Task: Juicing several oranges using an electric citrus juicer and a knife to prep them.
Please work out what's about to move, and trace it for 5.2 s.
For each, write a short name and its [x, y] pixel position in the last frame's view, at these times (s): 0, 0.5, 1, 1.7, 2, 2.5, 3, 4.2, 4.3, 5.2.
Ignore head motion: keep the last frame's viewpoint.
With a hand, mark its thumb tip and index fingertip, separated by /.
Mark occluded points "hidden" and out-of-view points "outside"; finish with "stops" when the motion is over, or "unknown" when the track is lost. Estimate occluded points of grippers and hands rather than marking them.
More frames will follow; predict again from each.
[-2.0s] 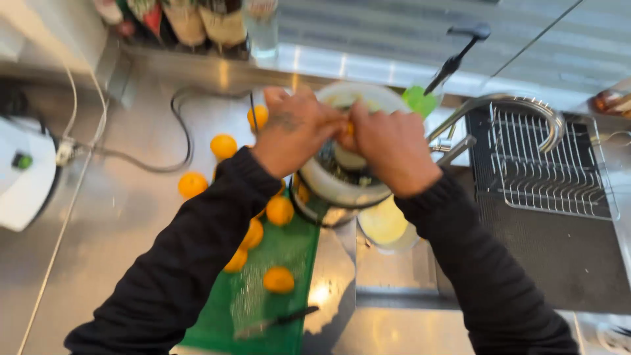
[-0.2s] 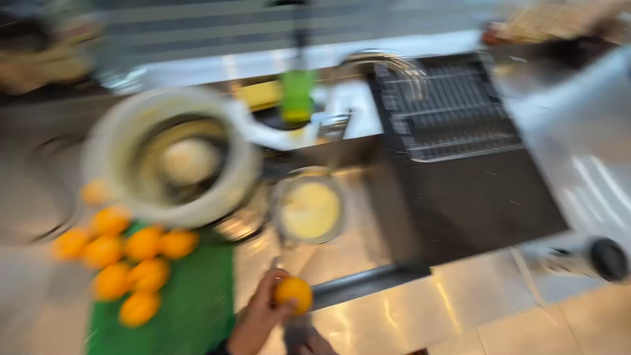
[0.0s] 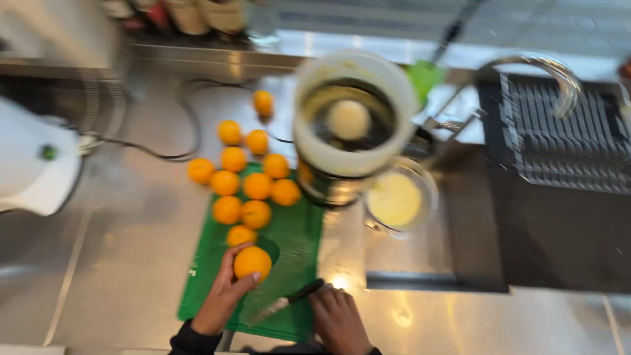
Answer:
black-handled knife: [288, 301] [245, 282] [189, 293] [209, 281] [259, 307] [234, 304] [178, 297] [232, 325] [226, 325] [176, 305]
orange: [252, 263] [139, 305] [145, 293] [161, 289] [179, 265] [163, 277] stops
orange: [227, 209] [227, 209] [227, 209] [227, 209] [227, 209] [182, 213] [174, 275] [152, 276] stops
orange: [225, 182] [225, 182] [225, 182] [225, 182] [225, 182] [225, 182] [225, 182] [152, 185] [142, 196] [112, 325]
left hand: [261, 274]/[257, 245] [168, 312]/[140, 297] [173, 304]/[146, 292] [183, 300]/[162, 285] [187, 278]/[172, 265] [135, 241]/[151, 212] [152, 305]/[124, 282] [129, 199]/[144, 179] [124, 210]/[129, 186] [146, 324]/[121, 306]
right hand: [318, 320]/[312, 297] [258, 305]/[256, 294] [188, 318]/[201, 315] [221, 305]/[224, 298] [268, 336]/[275, 328] [239, 334]/[251, 329] [176, 323]/[186, 322] outside/[248, 346] outside/[242, 348] [183, 332]/[188, 318]

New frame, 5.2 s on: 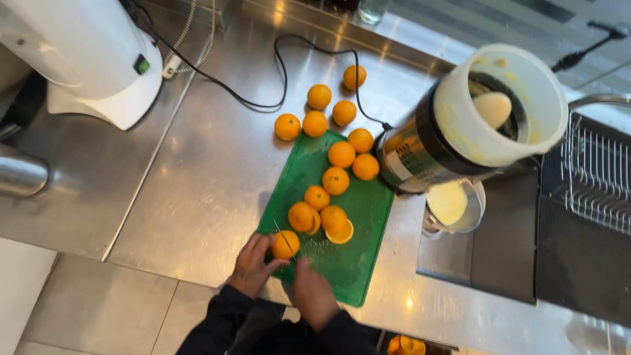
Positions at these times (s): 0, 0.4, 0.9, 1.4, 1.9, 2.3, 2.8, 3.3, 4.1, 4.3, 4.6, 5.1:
black-handled knife: [291, 251] [324, 290] [392, 245] [370, 218] [360, 221] [367, 248] [347, 246] [323, 242] [317, 248] [320, 254] [344, 301] [327, 264]
orange: [285, 245] [345, 222] stops
orange: [335, 180] [335, 180] [373, 207] [372, 212] [369, 212] [378, 204] stops
orange: [341, 154] [341, 154] [341, 154] [341, 154] [341, 154] [344, 159] [276, 189] [299, 228] [307, 230] [310, 226] stops
orange: [287, 126] [287, 126] [287, 126] [287, 126] [287, 126] [287, 126] [287, 126] [287, 126] [287, 126] [287, 126] [287, 126] [271, 178]
left hand: [288, 256]/[274, 233] [327, 202]/[315, 176] [373, 224]/[370, 195] [368, 229]/[365, 202] [359, 227]/[359, 202] [352, 180]/[345, 149] [288, 205]/[265, 178] [304, 247]/[288, 220] [303, 245]/[297, 223] [307, 240]/[299, 219] [303, 157]/[294, 139] [274, 192]/[259, 163]
right hand: [302, 277]/[308, 266] [335, 321]/[343, 310] [389, 273]/[397, 277] [377, 250]/[382, 244] [367, 247]/[372, 239] [374, 270]/[377, 267] [320, 279]/[322, 275] [330, 259]/[338, 258] [318, 263]/[322, 254] [330, 278]/[332, 272] [349, 329]/[361, 319] [331, 294]/[342, 293]

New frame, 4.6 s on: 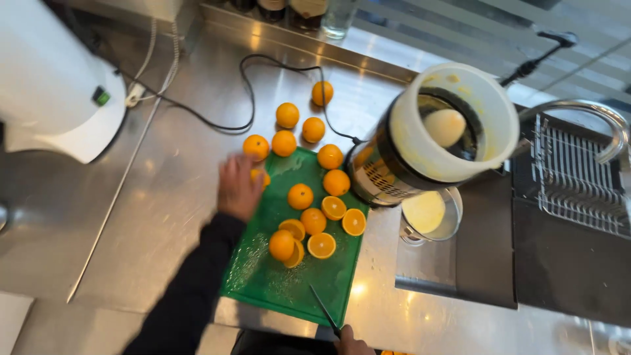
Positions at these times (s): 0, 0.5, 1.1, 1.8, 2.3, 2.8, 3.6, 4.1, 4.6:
black-handled knife: [327, 314] [303, 281] [261, 264] [310, 323] [308, 324] [268, 286] [299, 315] [298, 307] [295, 298]
orange: [256, 148] [233, 203] [255, 263] [274, 272] stops
orange: [284, 143] [284, 143] [284, 143] [284, 143] [248, 178] [243, 274] [243, 244] [242, 224] [242, 224]
orange: [287, 115] [287, 115] [287, 115] [287, 115] [287, 115] [287, 115] [287, 115] [274, 107] [228, 269]
left hand: [266, 177]/[255, 160] [238, 216]/[219, 189] [256, 281]/[244, 257] [257, 197]/[253, 181] [253, 193]/[245, 161] [248, 289]/[231, 269] [250, 253]/[235, 235] [279, 121]/[272, 93] [229, 287]/[205, 261]
right hand: [334, 341]/[345, 330] [309, 312]/[319, 309] [282, 297]/[283, 289] [326, 348]/[333, 333] [324, 354]/[328, 337] [278, 304]/[286, 303] [317, 334]/[324, 323] unknown

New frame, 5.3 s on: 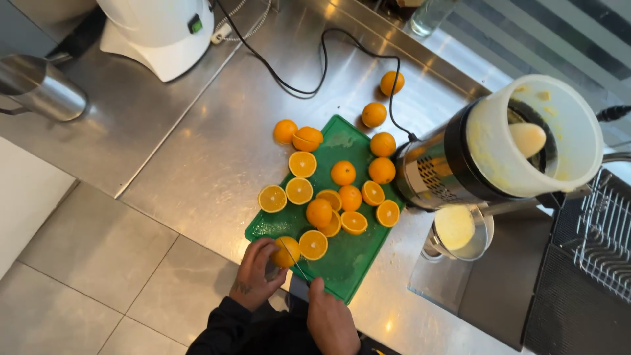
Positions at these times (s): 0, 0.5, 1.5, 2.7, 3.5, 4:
black-handled knife: [301, 270] [316, 287] [343, 315] [320, 272] [331, 310] hidden
orange: [285, 251] [294, 248] [269, 185] stops
orange: [382, 171] [382, 171] [372, 180] [307, 253] [317, 240] [317, 240]
orange: [383, 144] [383, 144] [383, 144] [383, 144] [392, 152] [321, 198]
left hand: [285, 272]/[276, 248] [292, 265]/[285, 241] [370, 194]/[368, 167] [307, 270]/[300, 247] [381, 168]/[395, 151] [328, 216]/[321, 181]
right hand: [313, 299]/[318, 292] [318, 298]/[322, 289] [350, 343]/[359, 334] [328, 292]/[332, 290] [341, 338]/[350, 328] unknown

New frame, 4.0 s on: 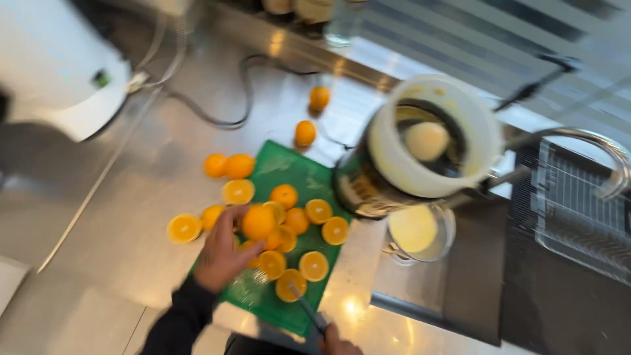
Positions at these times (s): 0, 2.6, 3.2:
black-handled knife: hidden [285, 301] [242, 297]
orange: [258, 222] [243, 281] [243, 281]
orange: [305, 133] [207, 260] [210, 288]
left hand: [263, 240]/[248, 206] [194, 274]/[191, 246] [214, 310]/[198, 290]

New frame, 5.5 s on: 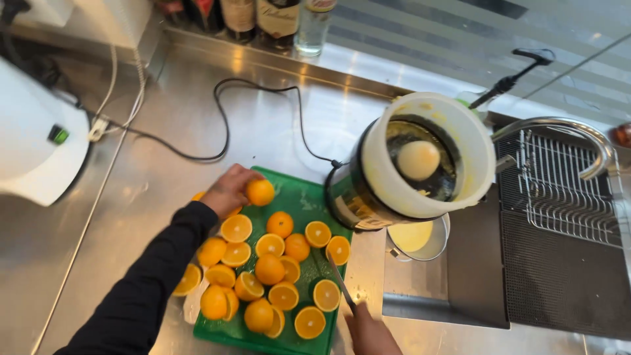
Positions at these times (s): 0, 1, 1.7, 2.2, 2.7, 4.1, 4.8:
black-handled knife: [342, 285] [267, 196] [326, 276] [358, 327] hidden [363, 328] [363, 328]
orange: [259, 191] [257, 196] [257, 204] hidden hidden hidden hidden
orange half: hidden hidden [249, 201] [237, 228] [301, 278] [417, 150] [362, 278]
orange half: hidden hidden [265, 202] [258, 226] [278, 298] hidden hidden
left hand: [248, 201]/[259, 175] [256, 209]/[249, 195] [253, 210]/[247, 183] [245, 242]/[217, 221] [302, 310]/[276, 269] [411, 142]/[413, 143] [291, 254]/[288, 229]
right hand: [341, 309]/[349, 298] [277, 221]/[282, 220] [333, 297]/[341, 286] [349, 335]/[363, 334] [340, 283]/[300, 287] [398, 156]/[438, 143] [358, 286]/[381, 280]

